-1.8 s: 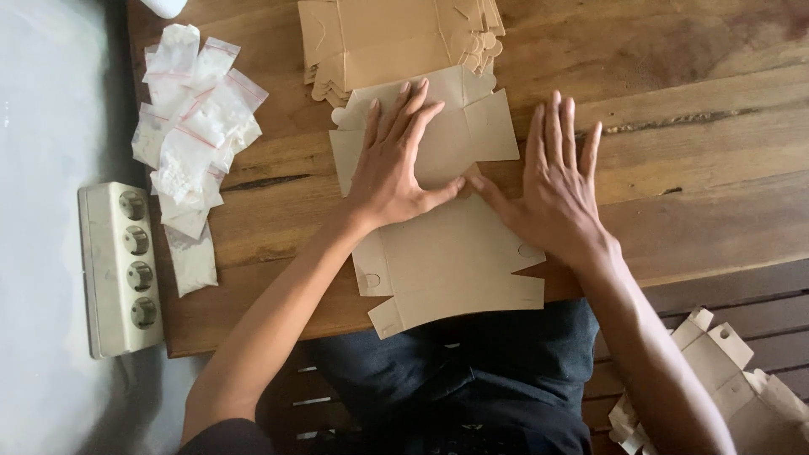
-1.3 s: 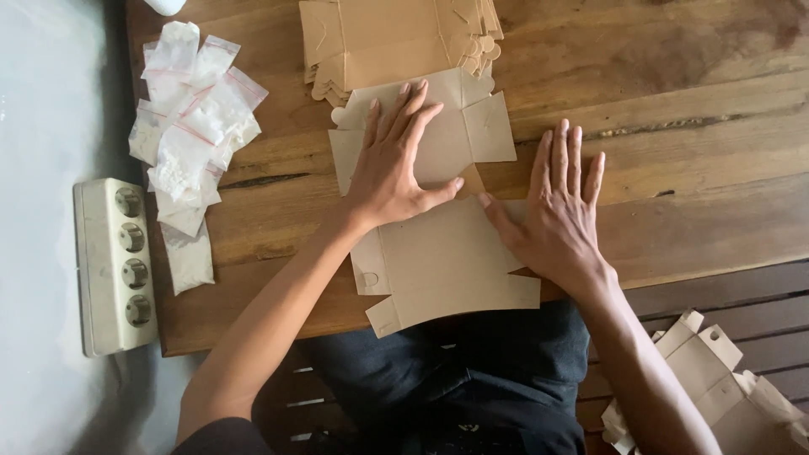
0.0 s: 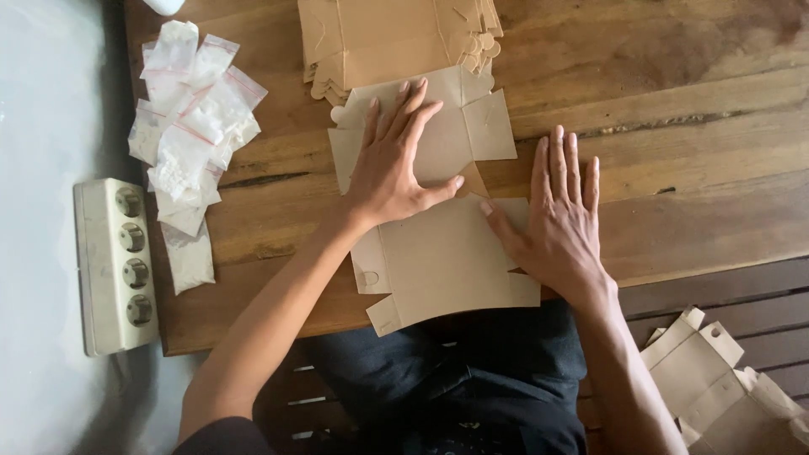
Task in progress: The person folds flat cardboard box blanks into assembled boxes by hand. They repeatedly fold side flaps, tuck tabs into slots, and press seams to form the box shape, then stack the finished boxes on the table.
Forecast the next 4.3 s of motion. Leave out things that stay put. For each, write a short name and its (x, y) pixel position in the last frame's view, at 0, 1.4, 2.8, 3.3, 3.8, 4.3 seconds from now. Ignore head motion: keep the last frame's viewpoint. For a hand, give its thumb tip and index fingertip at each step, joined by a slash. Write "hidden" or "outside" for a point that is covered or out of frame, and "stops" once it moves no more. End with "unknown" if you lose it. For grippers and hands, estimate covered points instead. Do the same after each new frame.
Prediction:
left hand: (462, 181)/(440, 104) (459, 179)/(439, 105) (461, 177)/(437, 100) (370, 135)/(358, 135) (359, 207)/(336, 196) (355, 214)/(342, 200)
right hand: (483, 206)/(545, 137) (480, 198)/(535, 129) (477, 193)/(537, 127) (479, 166)/(429, 165) (439, 164)/(410, 171) (376, 186)/(375, 126)

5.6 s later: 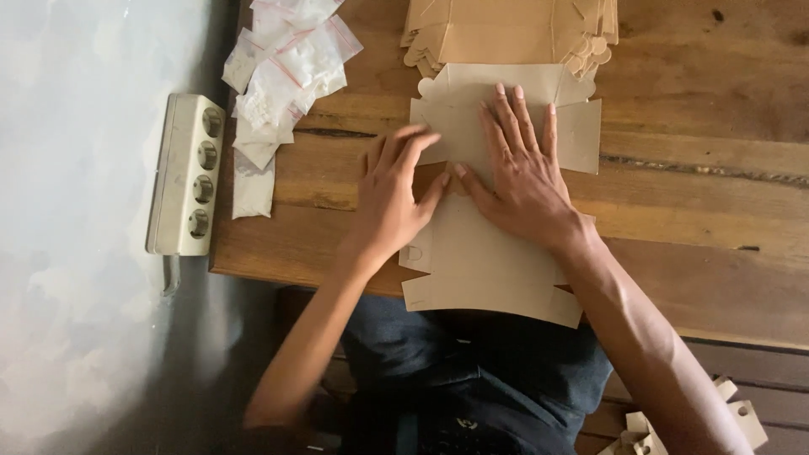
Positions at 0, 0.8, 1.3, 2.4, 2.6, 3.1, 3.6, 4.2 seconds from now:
left hand: (445, 177)/(438, 139) (439, 197)/(431, 147) (442, 169)/(427, 107) (445, 167)/(424, 106) (442, 173)/(420, 112) (444, 183)/(416, 123) (443, 176)/(421, 116) (445, 180)/(414, 119)
right hand: (454, 170)/(477, 110) (463, 179)/(473, 113) (462, 179)/(471, 112) (473, 187)/(471, 113) stops

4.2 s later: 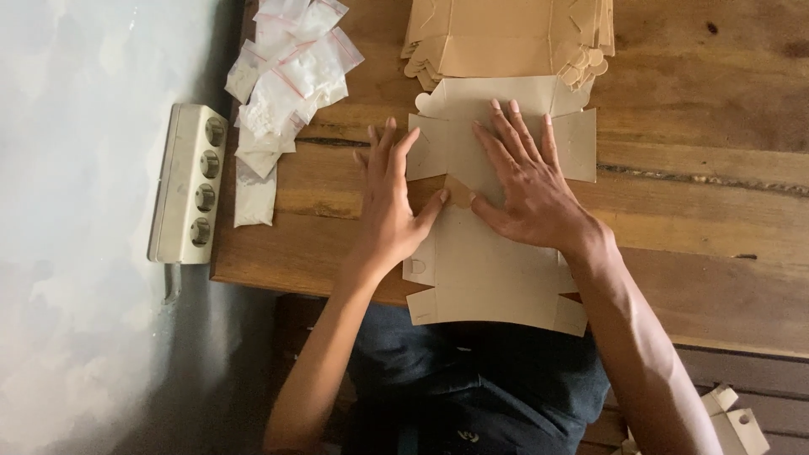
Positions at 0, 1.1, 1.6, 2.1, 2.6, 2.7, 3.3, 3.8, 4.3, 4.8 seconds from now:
flat brown cardboard box blank: (498, 200) (498, 199) (495, 200) (494, 199) (497, 200) (497, 199) (502, 200) (504, 190) (537, 184) (520, 147)
left hand: (447, 189)/(416, 129) (444, 195)/(414, 138) (448, 179)/(423, 119) (438, 203)/(404, 140) (450, 170)/(422, 107) (452, 169)/(423, 104) (444, 208)/(426, 147) (440, 199)/(466, 179) (452, 177)/(456, 168) (440, 160)/(432, 165)
right hand: (475, 201)/(474, 125) (472, 198)/(474, 124) (475, 199)/(471, 125) (472, 198)/(471, 126) (473, 199)/(472, 126) (474, 199)/(473, 127) (474, 198)/(476, 131) (575, 185)/(527, 177) (614, 185)/(601, 162) (597, 165)/(621, 194)

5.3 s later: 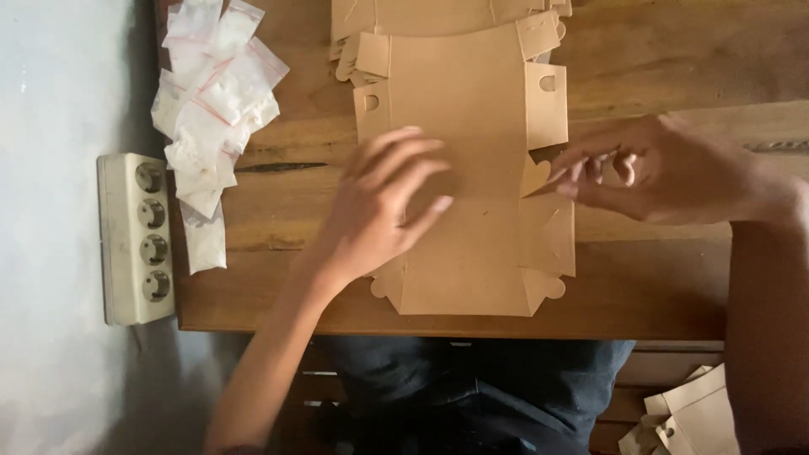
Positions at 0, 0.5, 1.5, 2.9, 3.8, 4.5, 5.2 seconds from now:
flat brown cardboard box blank: (460, 174) (458, 176) (464, 212) stops
left hand: (450, 198)/(445, 167) (501, 180)/(498, 130) (504, 207)/(501, 133) (506, 206)/(503, 133) (506, 207)/(504, 134) (507, 209)/(501, 131) (497, 205)/(500, 134)
right hand: (565, 194)/(551, 197) (514, 187)/(511, 174) (516, 217)/(529, 109) (518, 231)/(532, 114) (507, 242)/(500, 113) (520, 219)/(511, 93) (515, 218)/(507, 96)

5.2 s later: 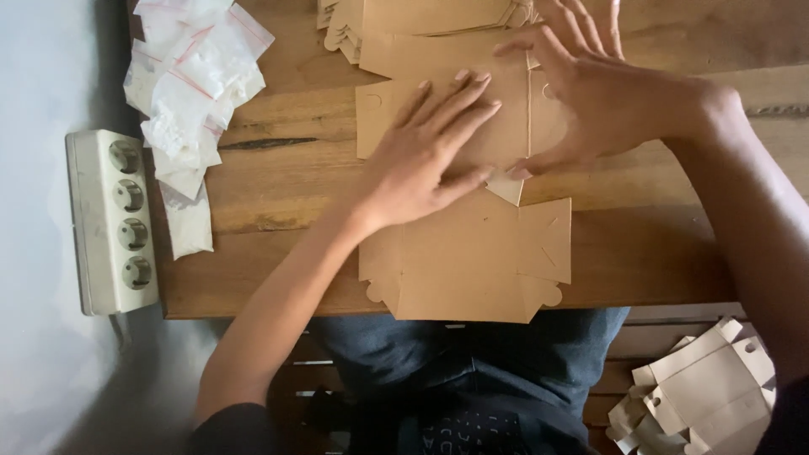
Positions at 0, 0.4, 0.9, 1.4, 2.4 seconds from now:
left hand: (496, 173)/(498, 99) (378, 169)/(374, 168) (381, 210)/(352, 196) (368, 216)/(367, 191) (399, 201)/(382, 162)
right hand: (515, 184)/(506, 58) (519, 175)/(493, 65) (487, 175)/(410, 133) (482, 168)/(408, 133) (446, 183)/(419, 139)

